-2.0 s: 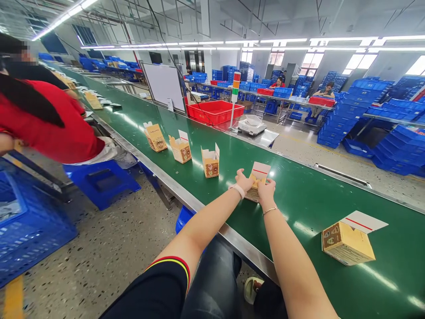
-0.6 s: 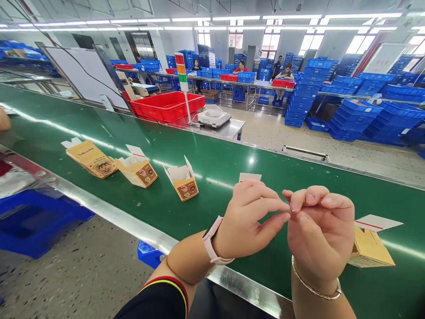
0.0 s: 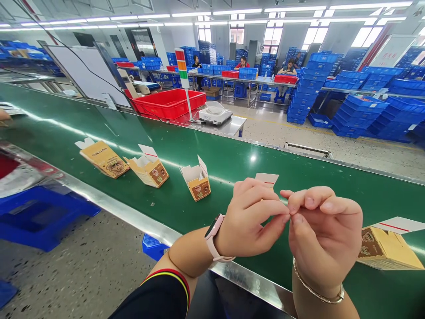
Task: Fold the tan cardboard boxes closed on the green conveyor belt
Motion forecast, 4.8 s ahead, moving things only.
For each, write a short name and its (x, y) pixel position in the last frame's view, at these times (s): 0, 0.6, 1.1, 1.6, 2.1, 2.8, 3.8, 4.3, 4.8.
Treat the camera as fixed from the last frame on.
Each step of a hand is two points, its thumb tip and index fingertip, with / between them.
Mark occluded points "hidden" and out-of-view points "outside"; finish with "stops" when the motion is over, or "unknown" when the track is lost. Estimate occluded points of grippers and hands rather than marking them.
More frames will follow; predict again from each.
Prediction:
tan cardboard box: (197, 182) (197, 182) (197, 182) (197, 182) (197, 182) (197, 182) (281, 214) (283, 214) (299, 220)
left hand: (286, 211)/(287, 216) (282, 215)/(285, 224) (279, 220)/(281, 230) (292, 313)/(279, 308) unknown
right hand: (294, 212)/(322, 210) (292, 215)/(318, 206) (292, 217)/(309, 201) (308, 217)/(313, 199) (311, 215)/(316, 199) (313, 219)/(316, 201) (278, 212)/(280, 220) (285, 207)/(291, 204) (311, 217)/(321, 216)

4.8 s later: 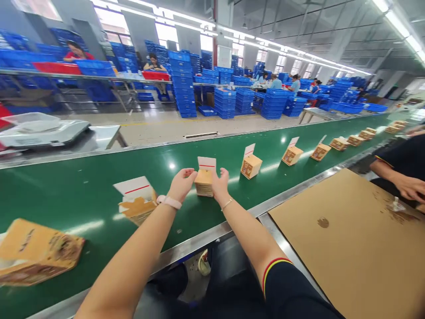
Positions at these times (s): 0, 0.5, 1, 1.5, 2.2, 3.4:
tan cardboard box: (205, 180) (227, 172) stops
tan cardboard box: (138, 206) (138, 206) (145, 203) (184, 194) (205, 188) (267, 171)
tan cardboard box: (39, 254) (39, 254) (39, 254) (39, 254) (39, 254) (167, 199)
left hand: (196, 173)/(194, 173) (88, 220)/(69, 225) (131, 227)/(127, 226) (175, 209)/(171, 193) (201, 185)/(200, 192) (153, 205)/(146, 196)
right hand: (210, 173)/(218, 168) (155, 218)/(158, 187) (160, 212)/(151, 200) (183, 211)/(183, 185) (204, 185)/(209, 177) (188, 201)/(187, 181)

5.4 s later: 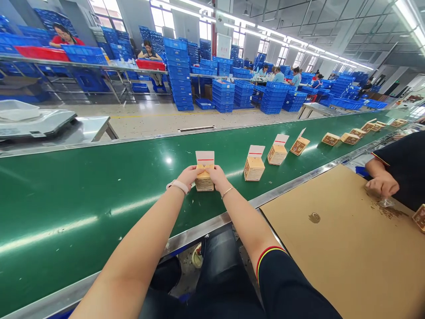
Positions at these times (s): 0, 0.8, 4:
tan cardboard box: (205, 175) (282, 139) (282, 139)
left hand: (205, 169)/(202, 168) (210, 160)/(208, 162) (115, 206)/(115, 190)
right hand: (204, 169)/(208, 167) (231, 156)/(235, 153) (150, 163)/(166, 164)

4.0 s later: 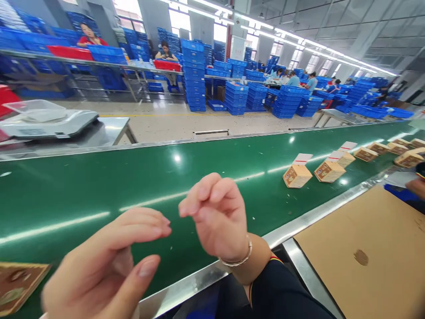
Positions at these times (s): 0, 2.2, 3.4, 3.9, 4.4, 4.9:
tan cardboard box: (19, 285) (19, 285) (19, 285) (19, 285) (19, 285) (207, 205)
left hand: (148, 259)/(150, 243) (115, 274)/(108, 265) unknown

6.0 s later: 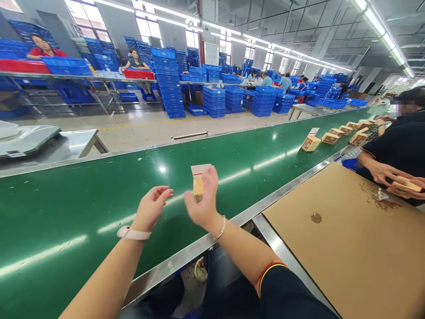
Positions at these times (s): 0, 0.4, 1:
right hand: (183, 195)/(198, 174) (127, 221)/(129, 210) (113, 260)/(123, 227)

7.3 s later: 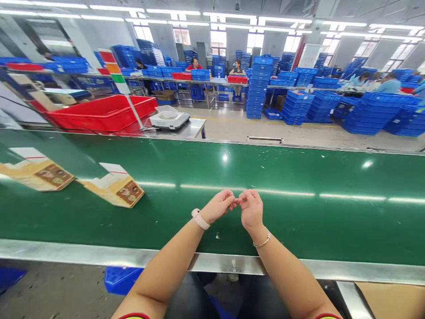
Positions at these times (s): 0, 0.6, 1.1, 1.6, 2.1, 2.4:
left hand: (238, 197)/(232, 200) (234, 203)/(228, 204) (228, 215)/(223, 207) (219, 201)/(213, 195) (222, 200)/(215, 198) (222, 200)/(214, 197)
right hand: (245, 192)/(245, 197) (237, 195)/(237, 200) (207, 217)/(218, 213) (222, 206)/(222, 203) (220, 203)/(223, 201) (221, 207)/(220, 203)

